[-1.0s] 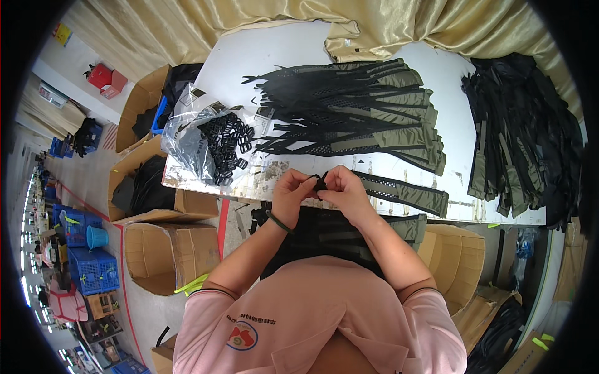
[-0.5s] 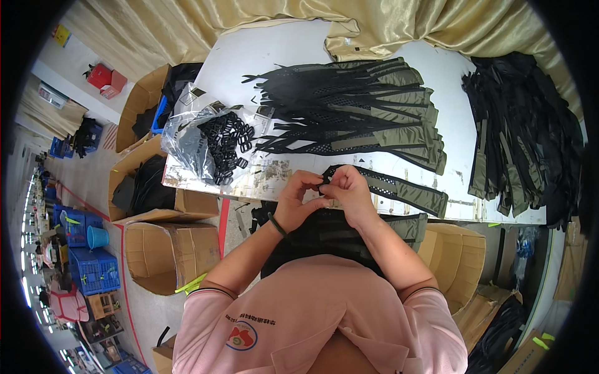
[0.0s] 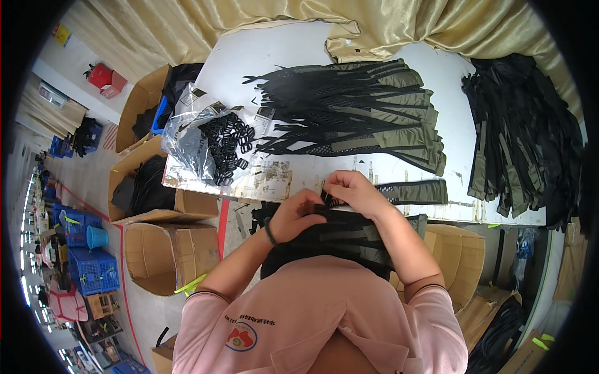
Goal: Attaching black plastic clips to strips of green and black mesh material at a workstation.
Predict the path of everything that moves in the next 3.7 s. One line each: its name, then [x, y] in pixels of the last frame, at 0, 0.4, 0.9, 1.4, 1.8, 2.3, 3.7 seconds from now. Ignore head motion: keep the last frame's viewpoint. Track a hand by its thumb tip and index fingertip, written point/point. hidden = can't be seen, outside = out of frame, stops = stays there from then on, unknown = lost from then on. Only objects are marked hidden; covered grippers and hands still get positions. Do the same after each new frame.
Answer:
green and black mesh strip: [389, 194] [354, 216] [354, 216] hidden hidden hidden hidden
green and black mesh strip: [356, 145] [352, 144] [367, 186] [375, 192] [375, 192] [376, 192] [386, 195]
black plastic clip: hidden hidden hidden hidden hidden [242, 163] [308, 180]
left hand: [321, 223]/[321, 207] [289, 199]/[291, 196] [292, 172]/[291, 170] [290, 182]/[291, 173] [288, 186]/[287, 179] [247, 168]/[243, 158] [301, 190]/[301, 180]
right hand: [328, 191]/[326, 189] [374, 152]/[367, 143] [400, 200]/[394, 195] [299, 189]/[293, 173] [301, 186]/[299, 180] [300, 189]/[300, 186] [311, 184]/[308, 187]

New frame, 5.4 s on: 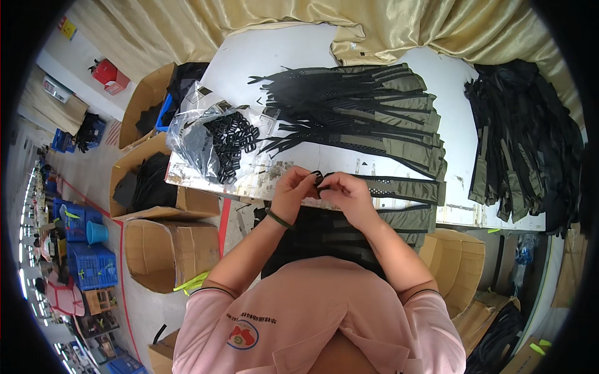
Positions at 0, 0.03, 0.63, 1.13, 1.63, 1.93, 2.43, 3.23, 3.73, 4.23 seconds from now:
green and black mesh strip: [384, 187] [384, 186] [383, 181] [390, 192] [350, 225] [352, 225] [352, 225] hidden hidden hidden
green and black mesh strip: [358, 143] [358, 143] [358, 143] [358, 143] [358, 143] [360, 144] [370, 198] [384, 201] [390, 199] [390, 201]
black plastic clip: [317, 180] [318, 179] [325, 185] [328, 199] hidden hidden hidden hidden hidden hidden
black plastic clip: hidden hidden hidden hidden hidden hidden hidden [238, 145] [249, 142] [303, 183]
left hand: [313, 177]/[312, 180] [313, 177]/[312, 179] [323, 197]/[323, 189] [323, 217]/[320, 204] [272, 216]/[259, 208] [314, 192]/[317, 189] [297, 167]/[294, 165] [246, 144]/[239, 142] [256, 148]/[247, 143] [295, 181]/[300, 183]
right hand: [325, 195]/[324, 187] [323, 197]/[324, 187] [325, 189]/[333, 180] [336, 185]/[335, 186] [381, 168]/[383, 153] [386, 152]/[390, 144] [415, 208]/[413, 204] [313, 194]/[309, 186] [319, 195]/[315, 190] [322, 189]/[317, 186]

